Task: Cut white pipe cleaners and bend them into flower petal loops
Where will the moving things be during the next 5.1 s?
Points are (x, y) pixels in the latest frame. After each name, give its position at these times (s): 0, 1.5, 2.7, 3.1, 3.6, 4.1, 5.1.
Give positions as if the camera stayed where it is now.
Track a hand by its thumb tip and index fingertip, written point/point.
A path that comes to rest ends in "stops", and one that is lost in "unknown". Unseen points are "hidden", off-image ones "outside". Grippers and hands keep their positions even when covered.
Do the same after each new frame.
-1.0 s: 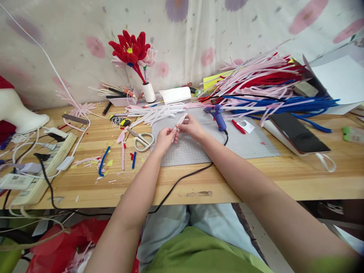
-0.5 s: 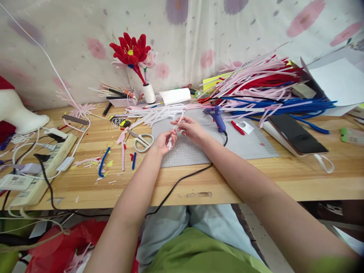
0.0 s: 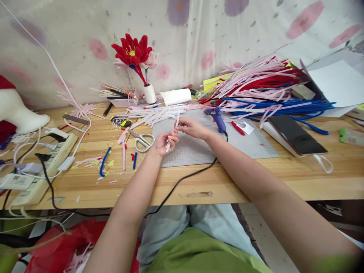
small bunch of white pipe cleaners: (175, 131) (175, 131) (173, 124) (173, 123) (176, 123) stops
left hand: (174, 134)/(175, 129) (175, 129)/(177, 130) (172, 121)/(172, 123) (172, 120)/(174, 121) (174, 118)/(177, 119) (177, 120)/(180, 121) (177, 122)/(177, 120)

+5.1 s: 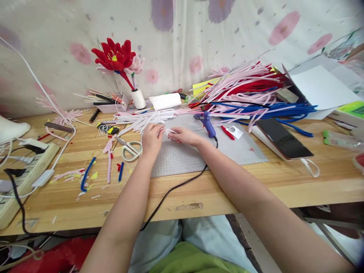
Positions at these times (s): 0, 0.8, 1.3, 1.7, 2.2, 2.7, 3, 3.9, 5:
small bunch of white pipe cleaners: (166, 130) (166, 136) (167, 138) (166, 140) (168, 140) (168, 141) (167, 139) (169, 139) (169, 136)
left hand: (164, 129)/(164, 127) (163, 129)/(161, 132) (165, 131)/(163, 132) (166, 133)/(165, 135) (170, 137)/(167, 137) (171, 138)/(168, 139) (167, 133)/(165, 136) (166, 133)/(167, 134) (168, 131)/(167, 132)
right hand: (167, 135)/(170, 138) (164, 129)/(166, 136) (163, 136)/(167, 140) (166, 136)/(171, 139) (169, 136)/(171, 135) (168, 132)/(172, 134) (167, 133)/(172, 136) (167, 142)/(167, 139) (171, 133)/(171, 137)

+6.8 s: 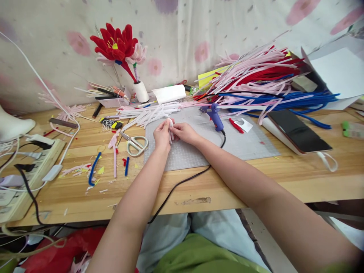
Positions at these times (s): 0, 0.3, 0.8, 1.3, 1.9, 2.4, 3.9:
small bunch of white pipe cleaners: (171, 127) (173, 127) (170, 125) (177, 132) stops
left hand: (169, 118)/(172, 120) (176, 121)/(180, 126) (172, 120)/(174, 125) (178, 124)/(181, 128) (181, 125)/(181, 128) (181, 125)/(182, 130) (182, 128)/(180, 135)
right hand: (167, 128)/(172, 135) (169, 127)/(174, 137) (174, 126)/(177, 130) (177, 123)/(176, 125) (175, 122)/(177, 125) (175, 123)/(179, 125) (179, 123)/(182, 125)

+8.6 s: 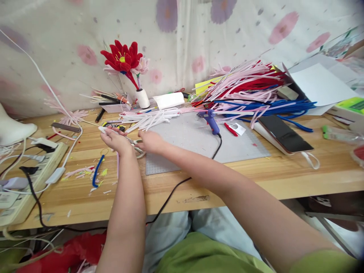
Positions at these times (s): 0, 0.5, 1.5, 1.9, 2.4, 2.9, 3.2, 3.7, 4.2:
small bunch of white pipe cleaners: (103, 130) (123, 126) (161, 132) stops
white-handled scissors: (133, 143) (153, 134) (183, 133) stops
left hand: (107, 128)/(112, 126) (127, 121)/(134, 122) (164, 128)/(164, 129) (164, 128)/(165, 130) (165, 129)/(165, 130) stops
right hand: (137, 146)/(140, 138) (156, 138)/(160, 141) (182, 139)/(188, 133) stops

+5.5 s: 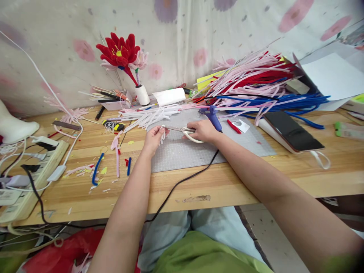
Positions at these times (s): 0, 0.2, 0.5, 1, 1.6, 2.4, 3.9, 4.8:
small bunch of white pipe cleaners: (163, 133) (163, 133) (133, 130) (148, 130) (176, 134) (178, 132) (177, 134) (175, 127)
white-handled scissors: (185, 131) (185, 131) (183, 133) (153, 133) stops
left hand: (167, 126)/(165, 129) (168, 127)/(165, 130) (128, 120)/(133, 121) (147, 121)/(148, 120) (178, 131)/(180, 133) (177, 130)/(182, 134) (182, 135)/(181, 137) (178, 131)/(178, 133)
right hand: (184, 135)/(190, 132) (184, 135)/(190, 132) (184, 137)/(188, 132) (155, 130)/(153, 127) (173, 126)/(177, 127) (175, 129)/(177, 128) (176, 132)/(176, 132) (172, 125)/(170, 125)

